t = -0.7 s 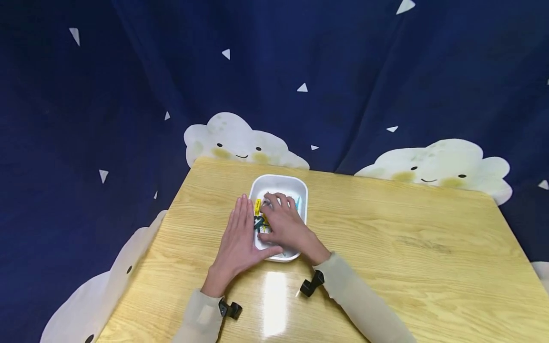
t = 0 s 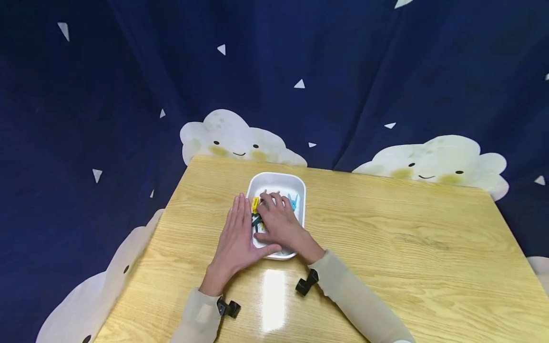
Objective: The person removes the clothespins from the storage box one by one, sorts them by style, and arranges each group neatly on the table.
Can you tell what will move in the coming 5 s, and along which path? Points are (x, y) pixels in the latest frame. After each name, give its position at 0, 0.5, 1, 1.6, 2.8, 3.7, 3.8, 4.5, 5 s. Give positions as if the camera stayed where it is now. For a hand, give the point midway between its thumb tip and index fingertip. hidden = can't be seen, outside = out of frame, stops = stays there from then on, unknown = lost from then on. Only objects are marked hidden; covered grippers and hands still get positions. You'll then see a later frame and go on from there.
dark green plant clip: (256, 221) (258, 217) (263, 212) (272, 202) (292, 186) (305, 181) (308, 180) (321, 177) (325, 180)
right hand: (259, 222) (259, 218) (263, 216) (274, 206) (293, 190) (306, 185) (308, 184) (322, 180) (325, 184)

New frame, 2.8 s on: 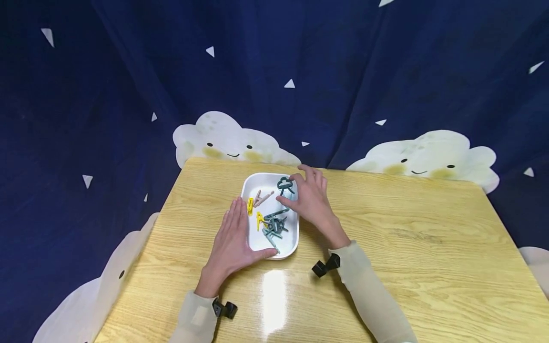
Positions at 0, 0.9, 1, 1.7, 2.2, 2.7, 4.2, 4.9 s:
dark green plant clip: (286, 186) (298, 180) (301, 179) (315, 176) (318, 179) (319, 183) stops
right hand: (286, 189) (300, 184) (302, 183) (315, 179) (319, 183) (320, 186) stops

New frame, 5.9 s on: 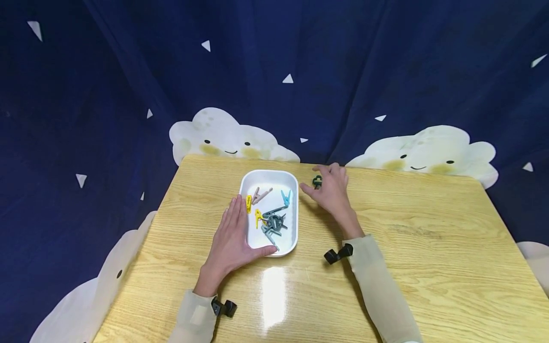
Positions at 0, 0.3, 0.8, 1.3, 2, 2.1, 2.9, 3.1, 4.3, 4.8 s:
dark green plant clip: (274, 222) (274, 222) (274, 222) (274, 222) (273, 221) (273, 221) (270, 219) (270, 219) (271, 206) (278, 202)
right hand: (309, 177) (300, 182) (283, 199) (276, 218) (277, 224) (277, 224) (275, 223) (275, 223) (276, 211) (282, 206)

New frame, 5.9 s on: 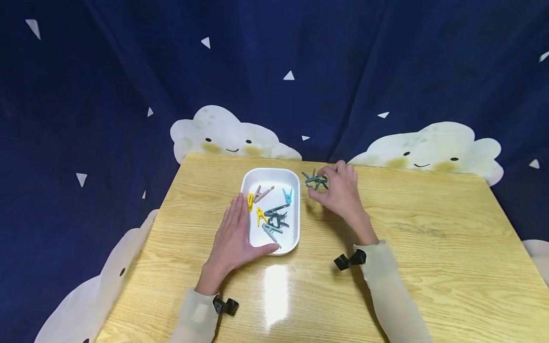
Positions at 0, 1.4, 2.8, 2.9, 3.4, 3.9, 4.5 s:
dark green plant clip: (312, 181) (339, 179) stops
right hand: (316, 184) (342, 184) (342, 186) (342, 185) (334, 179) (319, 181) (290, 201)

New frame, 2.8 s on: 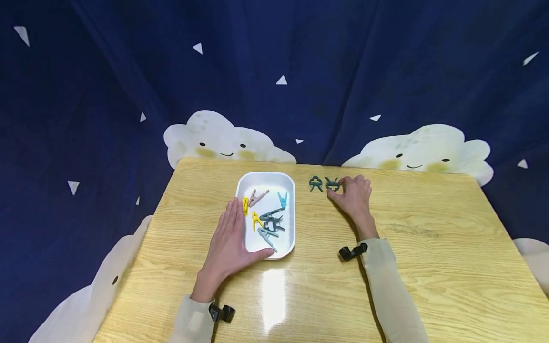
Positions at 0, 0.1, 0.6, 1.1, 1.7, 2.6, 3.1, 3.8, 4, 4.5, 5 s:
right hand: (336, 188) (337, 188) (329, 182) (313, 184) (285, 204) (282, 224) (283, 225) (278, 224) stops

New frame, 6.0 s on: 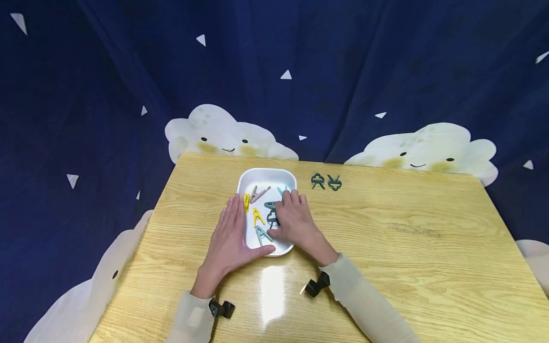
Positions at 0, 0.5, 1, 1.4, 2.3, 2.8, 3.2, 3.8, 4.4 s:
dark green plant clip: (273, 218) (273, 218) (273, 218) (273, 218) (286, 198) (292, 192) (310, 185) (329, 183) (340, 182)
right hand: (276, 222) (277, 224) (277, 227) (278, 225) (287, 205) (295, 197) (312, 190) (328, 187) (342, 186)

